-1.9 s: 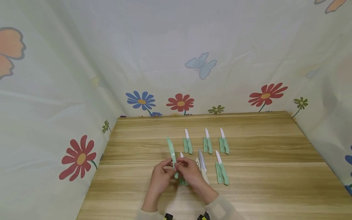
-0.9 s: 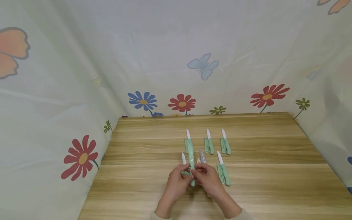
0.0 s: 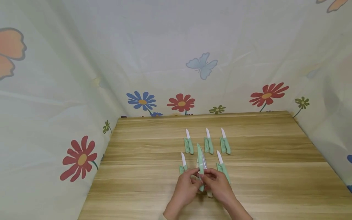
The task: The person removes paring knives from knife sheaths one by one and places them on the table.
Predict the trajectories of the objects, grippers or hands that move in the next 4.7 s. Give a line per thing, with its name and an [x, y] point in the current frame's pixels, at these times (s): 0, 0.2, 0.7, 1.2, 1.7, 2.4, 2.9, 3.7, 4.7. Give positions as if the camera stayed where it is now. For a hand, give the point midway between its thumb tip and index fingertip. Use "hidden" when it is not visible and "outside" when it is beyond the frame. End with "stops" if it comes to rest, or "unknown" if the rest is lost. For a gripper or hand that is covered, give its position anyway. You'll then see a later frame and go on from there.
green-handled paring knife: [201, 176] [202, 177] [202, 177] [203, 178] [202, 179] [201, 180] [202, 181] [201, 183] [201, 186]
green knife sheath: [200, 155] [200, 155] [201, 156] [201, 156] [200, 158] [199, 159] stops
left hand: [204, 173] [205, 173] [205, 175] [203, 172] [201, 163] stops
right hand: [203, 172] [204, 172] [204, 173] [205, 174] [204, 175] [203, 177] [204, 178] [203, 179] [202, 184]

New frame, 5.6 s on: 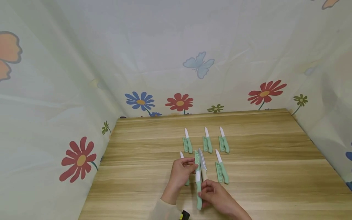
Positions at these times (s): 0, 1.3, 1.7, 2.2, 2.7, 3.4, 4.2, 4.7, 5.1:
green-handled paring knife: [199, 189] [199, 194] [201, 190] [203, 188] [204, 185] [206, 184] [208, 180] [207, 175] [210, 173]
green knife sheath: [197, 161] [194, 162] [195, 163] [196, 166] [198, 169] [198, 171] [200, 174] [201, 175] [204, 177]
left hand: [200, 161] [196, 160] [197, 162] [198, 165] [200, 168] [200, 170] [202, 173] [203, 173] [206, 175]
right hand: [201, 189] [201, 196] [202, 191] [204, 188] [205, 185] [206, 183] [208, 178] [209, 174] [211, 172]

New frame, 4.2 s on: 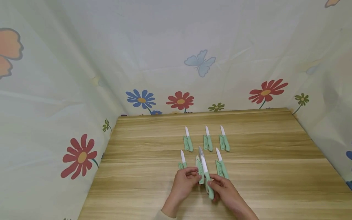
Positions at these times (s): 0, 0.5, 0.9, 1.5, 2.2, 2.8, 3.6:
green-handled paring knife: [208, 178] [208, 173] [210, 171] [212, 170] [234, 168] [242, 168] [241, 163]
green knife sheath: [201, 172] [202, 173] [205, 175] [207, 175] [229, 171] [236, 167] [236, 165]
left hand: [203, 171] [204, 171] [207, 174] [210, 174] [229, 169] [236, 170] [240, 169]
right hand: [208, 176] [209, 172] [212, 170] [214, 171] [234, 169] [243, 168] [243, 162]

